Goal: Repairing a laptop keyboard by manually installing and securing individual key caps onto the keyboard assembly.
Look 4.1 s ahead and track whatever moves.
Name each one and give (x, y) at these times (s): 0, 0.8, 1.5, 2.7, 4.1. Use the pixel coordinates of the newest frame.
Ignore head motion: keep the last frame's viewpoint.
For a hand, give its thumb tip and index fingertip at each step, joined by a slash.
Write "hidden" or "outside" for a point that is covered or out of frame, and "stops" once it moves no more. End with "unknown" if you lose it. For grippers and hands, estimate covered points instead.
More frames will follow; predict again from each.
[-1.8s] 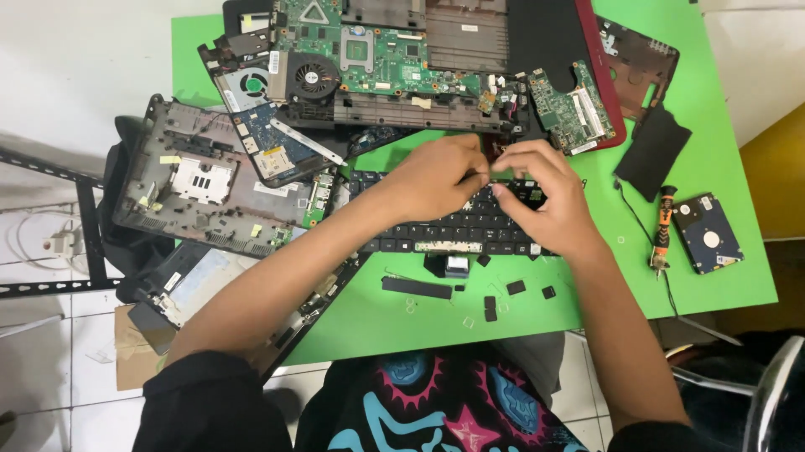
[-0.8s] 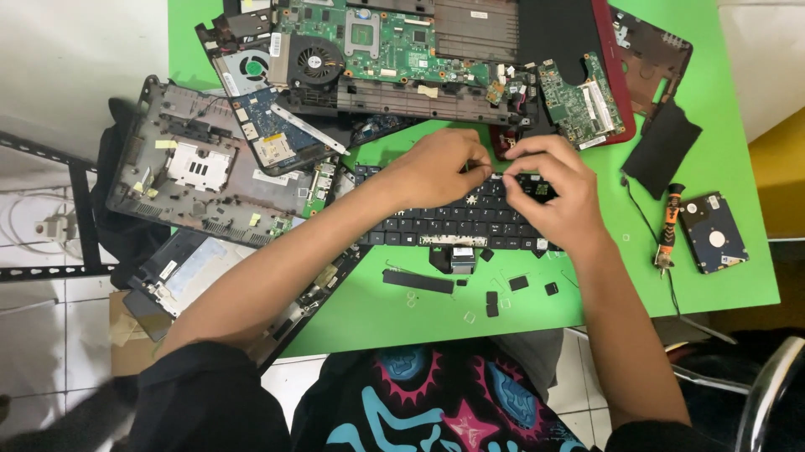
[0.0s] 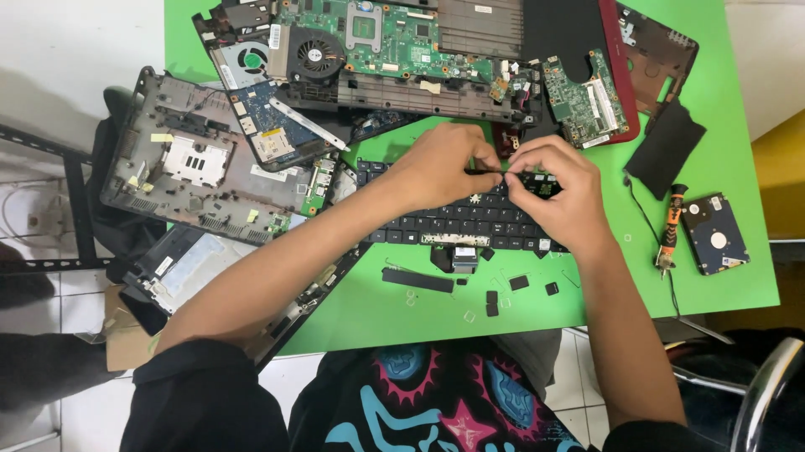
left hand: (494, 180)/(493, 172) (492, 176)/(490, 176) (494, 178)/(484, 181) (487, 166)/(476, 169) (480, 180)/(478, 176)
right hand: (503, 171)/(512, 171) (502, 174)/(506, 170) (505, 180)/(505, 181) (500, 165)/(496, 164) (492, 174)/(494, 177)

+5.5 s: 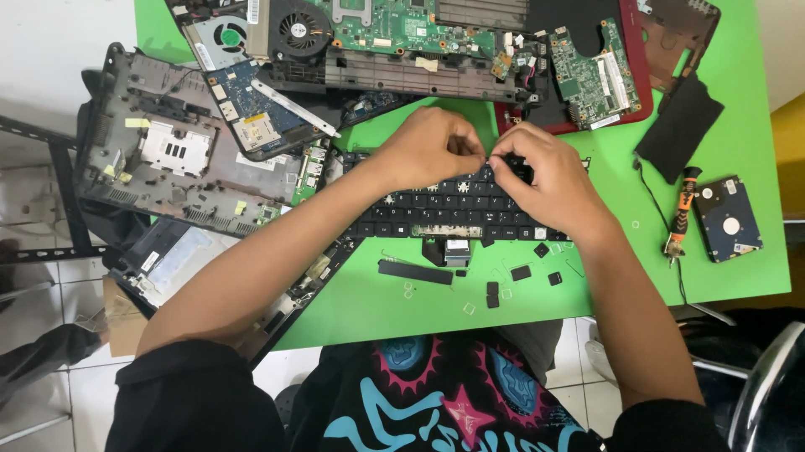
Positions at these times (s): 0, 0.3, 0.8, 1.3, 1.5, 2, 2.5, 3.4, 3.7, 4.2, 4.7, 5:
right hand: (495, 161)/(498, 163) (495, 163)/(493, 165) (495, 169)/(503, 172) (494, 166)/(500, 172) (496, 166)/(497, 177) (496, 164)/(501, 178) (494, 166)/(496, 169) (495, 168)/(489, 162) (492, 167)/(491, 161) (492, 171)/(492, 151) (496, 171)/(495, 142) (493, 170)/(496, 145)

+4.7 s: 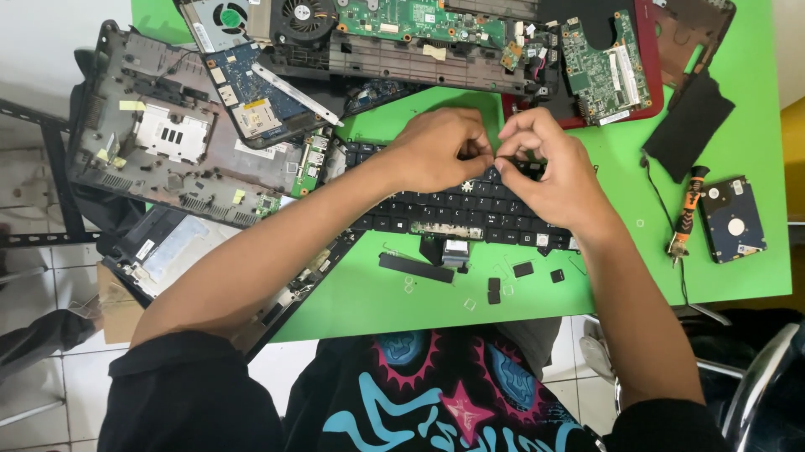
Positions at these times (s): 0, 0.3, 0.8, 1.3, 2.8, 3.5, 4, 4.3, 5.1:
small black key cap: hidden hidden (494, 152) (508, 222) (601, 237) stops
left hand: (488, 163)/(482, 161) (488, 163)/(483, 161) (488, 160)/(482, 159) (495, 161)/(482, 171) (512, 202)/(515, 143) (508, 172)/(506, 164) (513, 163)/(508, 164) (516, 165)/(508, 166) (521, 165)/(507, 165)
right hand: (502, 165)/(503, 135) (499, 163)/(504, 138) (497, 165)/(501, 143) (512, 235)/(506, 232) (544, 161)/(537, 148) (527, 163)/(533, 154) (525, 170)/(531, 147) (525, 169)/(529, 162) (527, 169)/(528, 155)

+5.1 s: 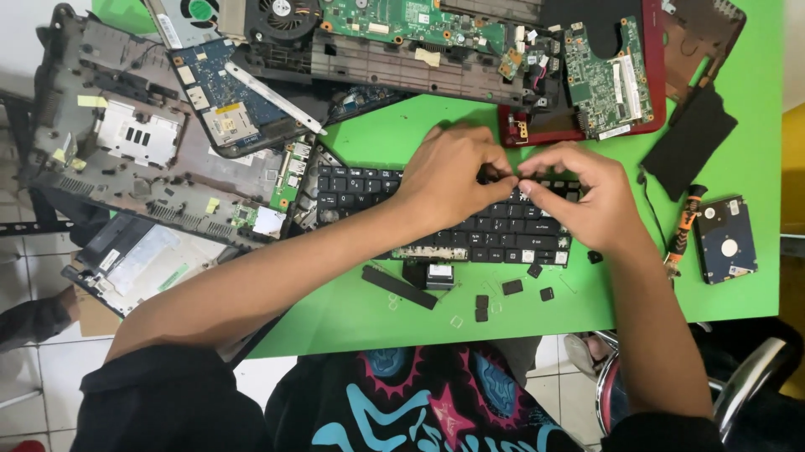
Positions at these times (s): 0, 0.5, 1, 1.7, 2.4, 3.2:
black laptop keyboard: (445, 217) (445, 219) (443, 217) (415, 182) (413, 193) (413, 199)
left hand: (515, 185)/(501, 183) (515, 185)/(504, 185) (514, 190)/(506, 190) (502, 163)/(494, 162) (491, 153)/(497, 159) (491, 173)/(492, 168)
right hand: (522, 188)/(524, 174) (523, 193)/(520, 169) (525, 195)/(530, 167) (519, 160)/(518, 161) (509, 168)/(500, 177) (502, 178)/(496, 184)

